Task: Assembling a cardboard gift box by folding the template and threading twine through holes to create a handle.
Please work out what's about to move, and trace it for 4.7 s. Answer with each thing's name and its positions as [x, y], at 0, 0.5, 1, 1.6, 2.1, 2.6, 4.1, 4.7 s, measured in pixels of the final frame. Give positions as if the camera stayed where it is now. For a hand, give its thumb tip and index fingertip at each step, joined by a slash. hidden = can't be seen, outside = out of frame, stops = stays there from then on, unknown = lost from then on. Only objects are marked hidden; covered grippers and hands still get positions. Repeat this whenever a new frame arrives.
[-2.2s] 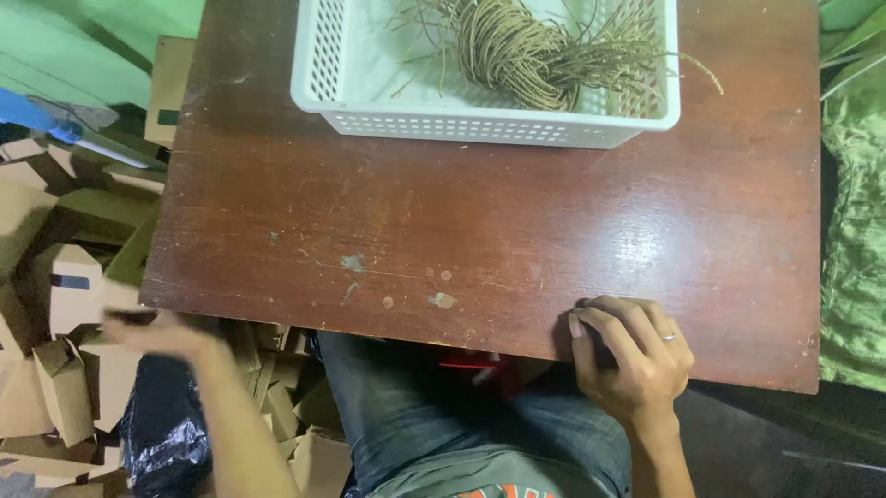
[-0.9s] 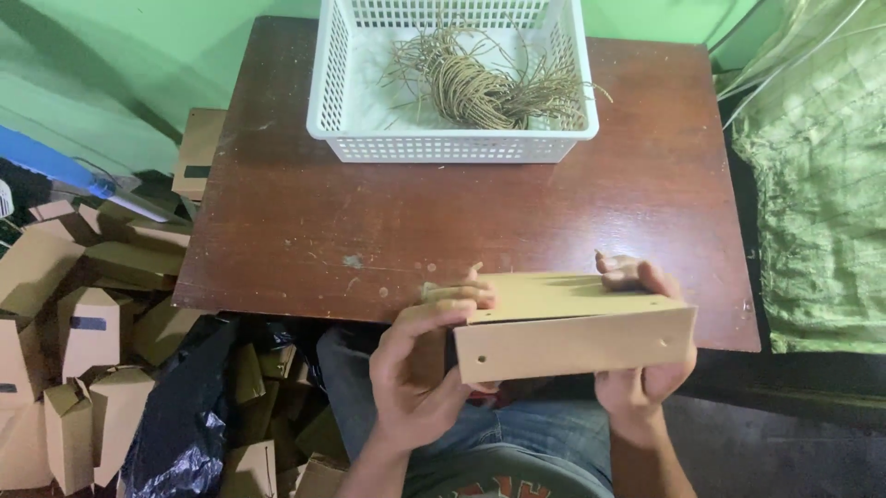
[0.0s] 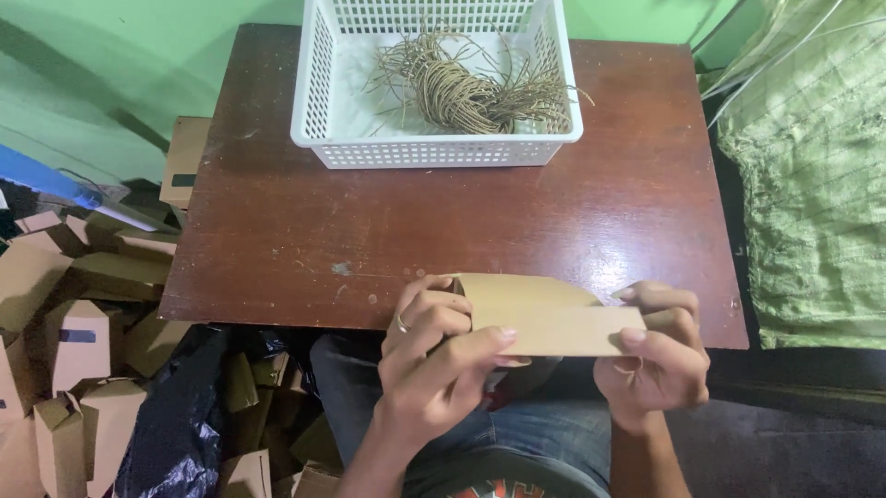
brown cardboard gift box: [543, 318] [531, 325] [456, 295] [458, 310] [461, 312] [475, 310] [475, 298] [519, 293]
single strand of twine: hidden hidden hidden hidden hidden hidden [693, 408] [641, 374]
left hand: [499, 334]/[505, 334] [520, 361]/[519, 358] [433, 332]/[429, 341] [445, 364]/[442, 370] [450, 366]/[443, 368] [461, 364]/[461, 358] [450, 289]/[411, 270] [473, 309]/[438, 298]
right hand: [620, 359]/[631, 337] [634, 379]/[601, 350] [502, 176]/[500, 172] [442, 87]/[445, 106] unknown

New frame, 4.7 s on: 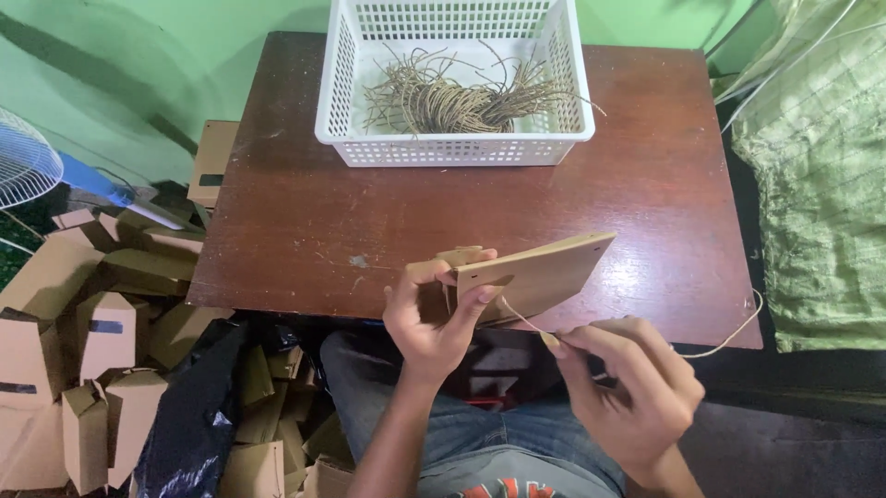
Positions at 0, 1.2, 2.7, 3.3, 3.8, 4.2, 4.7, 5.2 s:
brown cardboard gift box: [533, 277] [532, 272] [534, 269] [534, 268] [538, 269] [550, 266] [554, 272] [544, 271]
single strand of twine: [651, 353] [635, 337] [640, 329] [628, 314] [630, 316] [643, 325] [640, 333] [640, 332]
left hand: [489, 291]/[456, 280] [486, 289]/[472, 288] [482, 292]/[470, 295] [480, 293]/[468, 292] [481, 299]/[475, 293] [483, 301]/[470, 300] [473, 320]/[433, 313] [437, 303]/[439, 308]
right hand: [562, 334]/[572, 339] [528, 310]/[539, 307] [522, 293]/[530, 296] [496, 298]/[504, 292] [498, 296]/[491, 291] [499, 296]/[498, 261] [482, 305]/[484, 282] [489, 304]/[485, 283]

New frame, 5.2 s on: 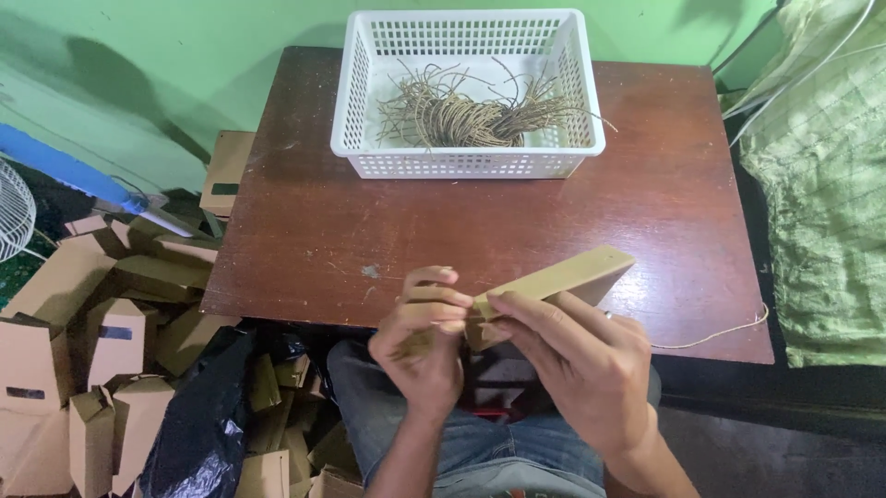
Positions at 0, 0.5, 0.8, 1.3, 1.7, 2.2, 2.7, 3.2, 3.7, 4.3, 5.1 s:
brown cardboard gift box: [561, 284] [553, 283] [557, 279] [559, 287] [548, 288] [572, 286] [579, 292] [427, 268] [400, 266] [490, 302] [498, 327]
single strand of twine: [658, 346] [660, 332] [664, 331] [671, 344] [587, 313] [526, 321] [473, 333] [491, 298] [496, 288] [503, 336] [482, 363]
left hand: [454, 314]/[457, 319] [423, 334]/[423, 287] [479, 321]/[477, 291] [466, 309]/[474, 300] [455, 304]/[461, 305] [487, 321]/[494, 311] [500, 361]/[496, 304] [352, 271]/[351, 283] [312, 266]/[315, 280] [420, 288]/[416, 298] [409, 287]/[408, 316]
right hand: [506, 315]/[503, 294] [515, 319]/[504, 284] [533, 320]/[516, 283] [528, 329]/[516, 272] [523, 328]/[526, 324] [533, 329]/[539, 321] [546, 332]/[549, 295] [649, 346]/[653, 367] [885, 404]/outside [585, 307]/[590, 312] [579, 309]/[578, 315]

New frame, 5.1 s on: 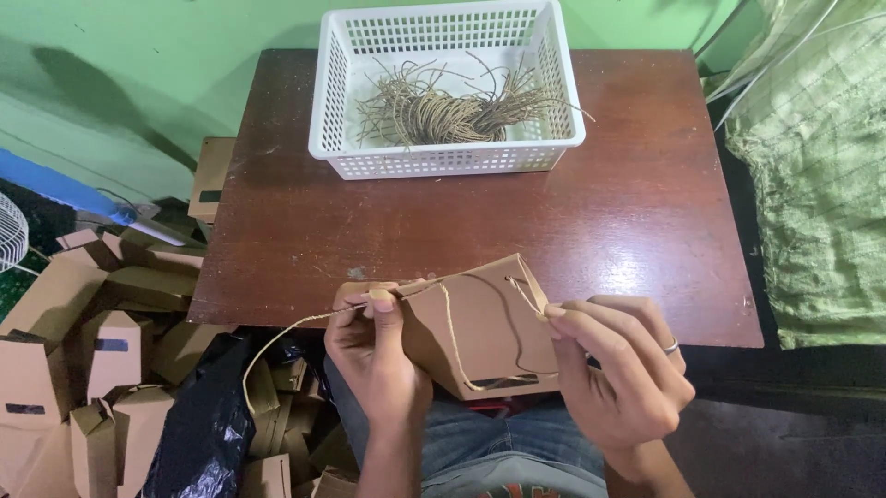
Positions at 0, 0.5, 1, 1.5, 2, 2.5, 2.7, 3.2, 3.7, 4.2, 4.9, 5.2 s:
brown cardboard gift box: [478, 329] [470, 320] [477, 302] [476, 304] [479, 304] [503, 294] [509, 300] [510, 304] [523, 326] [535, 341] [512, 328] [504, 321]
single strand of twine: [460, 367] [461, 365] [507, 367] [508, 373] [530, 379] [558, 381] [560, 409] [557, 413] [537, 439] [520, 449] [541, 454] [548, 449]
left hand: [385, 293]/[386, 321] [395, 299]/[392, 310] [423, 331]/[415, 326] [422, 341]/[414, 335] [430, 354]/[418, 349] [520, 391]/[492, 358] [562, 424]/[535, 327] [541, 358]/[535, 349] [517, 378]/[515, 358] [508, 391]/[509, 372] [521, 391]/[515, 378] [539, 375]/[524, 376]
right hand: [554, 308]/[553, 315] [545, 309]/[548, 316] [556, 293]/[555, 288] [554, 294]/[553, 294] [569, 285]/[565, 285] [573, 285]/[578, 283] [584, 298]/[578, 301] [578, 315]/[588, 316] [568, 339]/[579, 333] [575, 340]/[579, 345] [579, 363]/[606, 380] [576, 374]/[591, 377]

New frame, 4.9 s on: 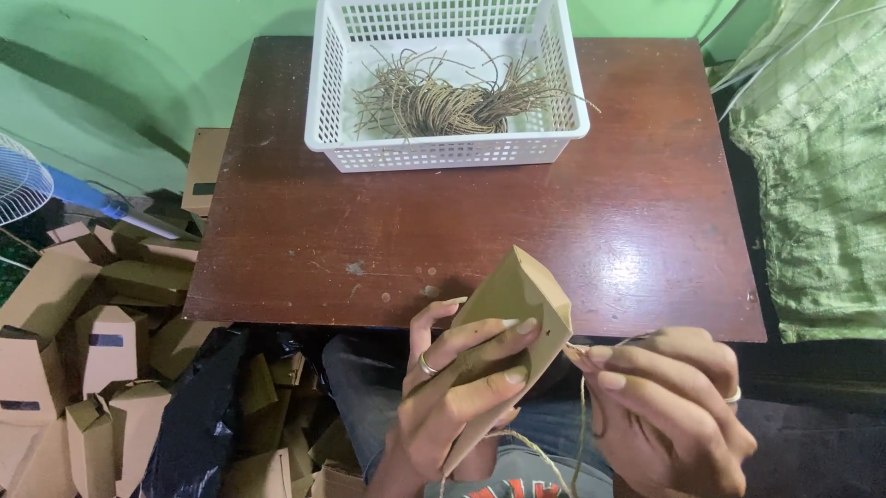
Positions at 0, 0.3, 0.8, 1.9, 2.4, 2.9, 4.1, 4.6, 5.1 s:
brown cardboard gift box: [512, 325] [504, 318] [494, 310] [517, 373] [525, 361] [528, 345] [524, 346] [513, 358] [544, 339]
single strand of twine: [543, 454] [550, 449] [568, 451] [506, 419] [487, 424] [477, 416] [481, 409] [483, 416] [497, 416]
left hand: [521, 389]/[516, 376] [540, 372]/[525, 375] [543, 377]/[534, 383] [384, 439]/[475, 335] [491, 341]/[503, 334] [473, 319]/[481, 324] [481, 324]/[493, 324] [479, 336]/[496, 328] [487, 349]/[504, 334]
right hand: [581, 360]/[609, 378] [578, 372]/[594, 375] [583, 374]/[575, 344] [569, 322]/[567, 328] [538, 330]/[534, 324] [574, 349]/[577, 346] [526, 340]/[541, 332] [519, 339]/[533, 333] [523, 340]/[549, 337]

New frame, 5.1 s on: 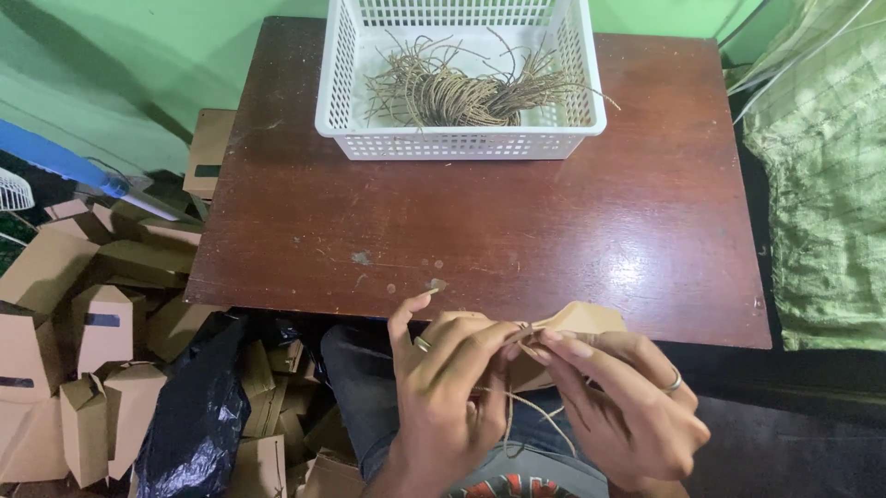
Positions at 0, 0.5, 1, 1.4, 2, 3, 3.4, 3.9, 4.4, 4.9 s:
brown cardboard gift box: [561, 339] [572, 350] [535, 311] [515, 306] [517, 278] [501, 225] [502, 229] stops
single strand of twine: [509, 415] [537, 361] [581, 386] [568, 451] [484, 324] [546, 298] [530, 362] [520, 361] stops
left hand: [501, 347]/[519, 332] [537, 400]/[546, 368] [574, 434]/[579, 395] [554, 381]/[558, 376] [399, 345]/[436, 340] [517, 317]/[523, 295] [519, 331]/[523, 331] [491, 334]/[488, 331] [496, 328]/[495, 325] [498, 327]/[497, 331]
right hand: [538, 339]/[566, 337] [570, 394]/[575, 385] [602, 407]/[630, 394] [562, 396]/[615, 365] [573, 354]/[577, 316] [556, 312]/[557, 277] [541, 319]/[532, 309] [527, 320]/[522, 318] [524, 321]/[516, 317] [528, 325]/[524, 319]

